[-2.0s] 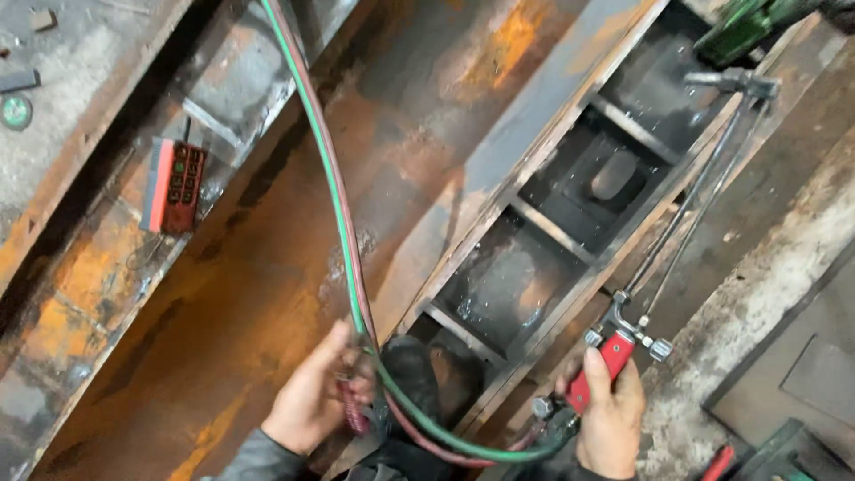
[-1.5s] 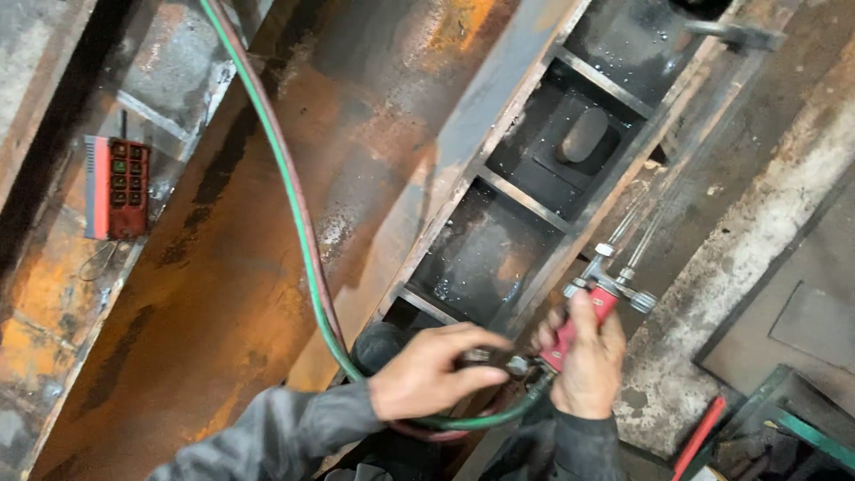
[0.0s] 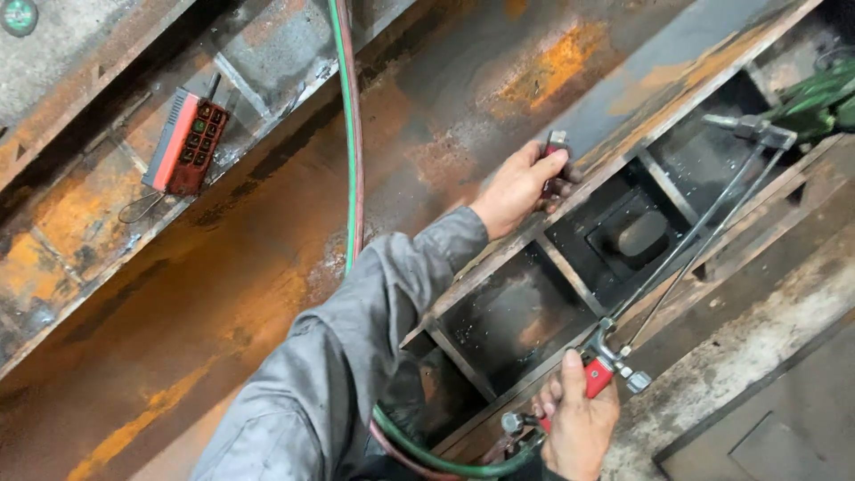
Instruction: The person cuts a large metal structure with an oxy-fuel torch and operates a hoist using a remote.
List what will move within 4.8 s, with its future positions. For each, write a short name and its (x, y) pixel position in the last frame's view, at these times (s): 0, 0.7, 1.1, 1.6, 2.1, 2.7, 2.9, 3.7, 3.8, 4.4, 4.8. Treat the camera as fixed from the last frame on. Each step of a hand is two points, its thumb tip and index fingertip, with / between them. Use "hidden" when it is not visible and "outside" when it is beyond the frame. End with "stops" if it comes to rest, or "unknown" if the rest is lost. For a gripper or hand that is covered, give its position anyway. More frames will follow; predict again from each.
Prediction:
red-handled oxy-fuel cutting torch: (604, 361) (593, 361) (613, 331) (622, 302) (623, 295) (634, 283) (635, 279) (646, 264) (647, 267) (658, 302) (627, 281)
green and red twin gas hose: (355, 220) (355, 181) (351, 193) (357, 201) (356, 201) (360, 213) (357, 219) (367, 266) (370, 269) (495, 269) (548, 238)
small red lighter: (554, 154) (616, 114) (521, 359) (539, 362) (537, 354) (528, 369) (530, 366) (540, 355) (540, 358) (540, 322) hidden
left hand: (564, 154)/(569, 157) (644, 122)/(614, 157) (550, 381)/(525, 365) (562, 380)/(541, 363) (558, 374)/(542, 356) (558, 399)/(540, 397) (561, 395)/(542, 392) (571, 379)/(553, 380) (570, 385)/(549, 379) (559, 297)/(559, 309) (646, 302)/(652, 266)
right hand: (575, 356)/(572, 369) (567, 360)/(563, 367) (586, 330)/(581, 344) (597, 300)/(595, 312) (604, 296)/(592, 298) (607, 281)/(601, 288) (616, 279)/(608, 283) (619, 306)/(587, 296) (624, 316)/(587, 304) (634, 330)/(601, 318) (597, 322)/(576, 310)

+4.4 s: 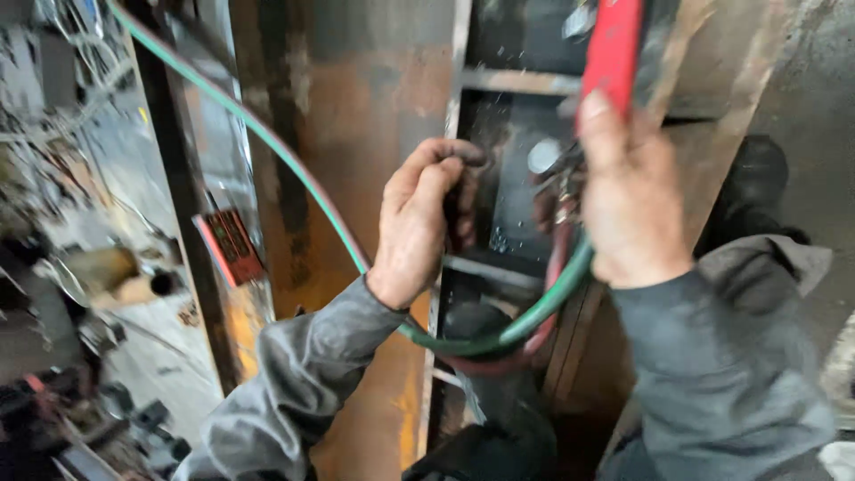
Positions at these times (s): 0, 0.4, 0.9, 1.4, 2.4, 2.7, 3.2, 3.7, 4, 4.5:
red-handled oxy-fuel cutting torch: (616, 20) (580, 31) (572, 38) (567, 40) (583, 23) (582, 22) (576, 39) (580, 33) (579, 31) (580, 22)
green and red twin gas hose: (321, 198) (325, 118) (305, 98) (280, 106) (282, 109) (285, 106) (283, 107) (283, 102) stops
left hand: (446, 156)/(482, 163) (583, 44)/outside (657, 25)/outside (637, 20)/outside (543, 56)/(547, 79) (544, 52)/(549, 76) (679, 11)/outside outside outside (589, 27)/outside
right hand: (601, 101)/(563, 121) (557, 131)/(536, 138) (551, 142)/(523, 145) (541, 138)/(515, 146) (558, 136)/(531, 147) (560, 134)/(532, 148) (550, 140)/(528, 143) (553, 131)/(524, 143) (551, 133)/(522, 153) (559, 134)/(531, 138)

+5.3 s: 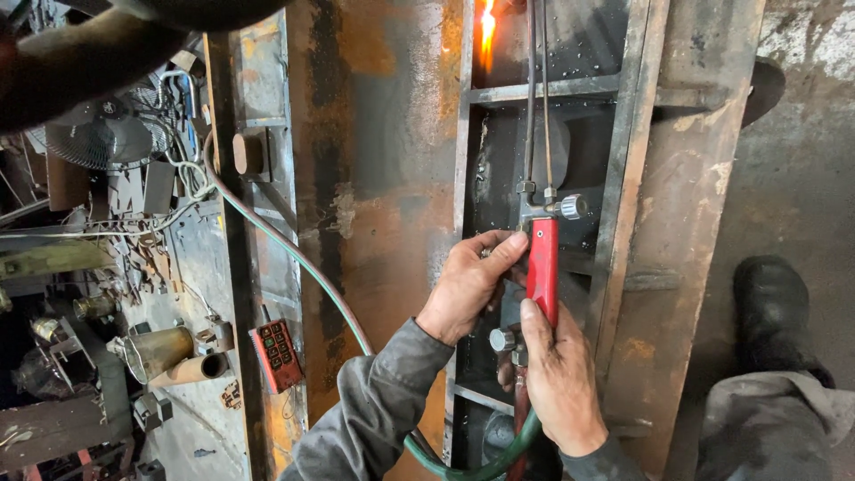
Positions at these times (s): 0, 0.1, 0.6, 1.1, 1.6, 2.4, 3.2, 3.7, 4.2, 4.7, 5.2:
left hand: (521, 238)/(529, 244) (519, 237)/(529, 246) (520, 234)/(531, 248) (543, 228)/(514, 188) (589, 223)/(577, 179) (587, 223)/(584, 175) stops

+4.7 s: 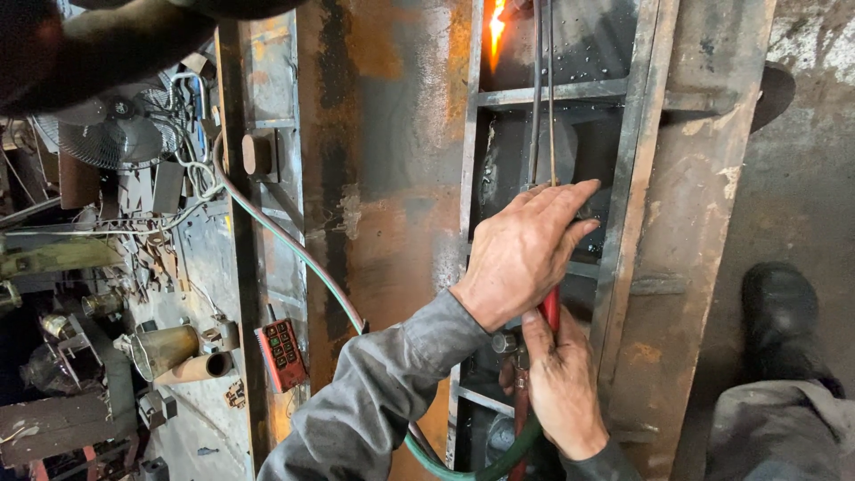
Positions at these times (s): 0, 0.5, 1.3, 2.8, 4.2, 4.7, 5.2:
left hand: (592, 227)/(592, 180) (592, 227)/(592, 180) (593, 223)/(591, 186) (588, 238)/(581, 179) (531, 233)/(538, 239) stops

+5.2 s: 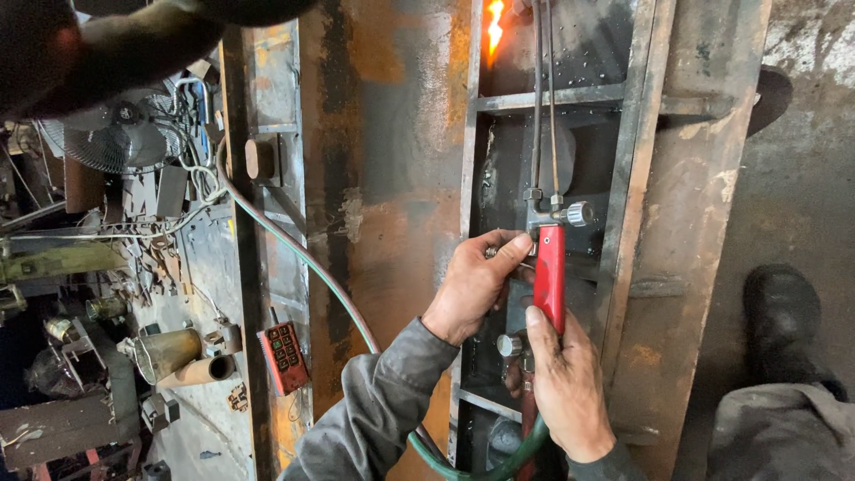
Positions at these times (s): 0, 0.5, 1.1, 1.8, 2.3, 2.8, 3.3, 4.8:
left hand: (525, 238)/(533, 244) (524, 239)/(533, 242) (517, 310)/(512, 295) (522, 351)/(510, 327) (522, 352)/(509, 327) (522, 355)/(510, 328) (523, 358)/(511, 326) (513, 285)/(504, 269)

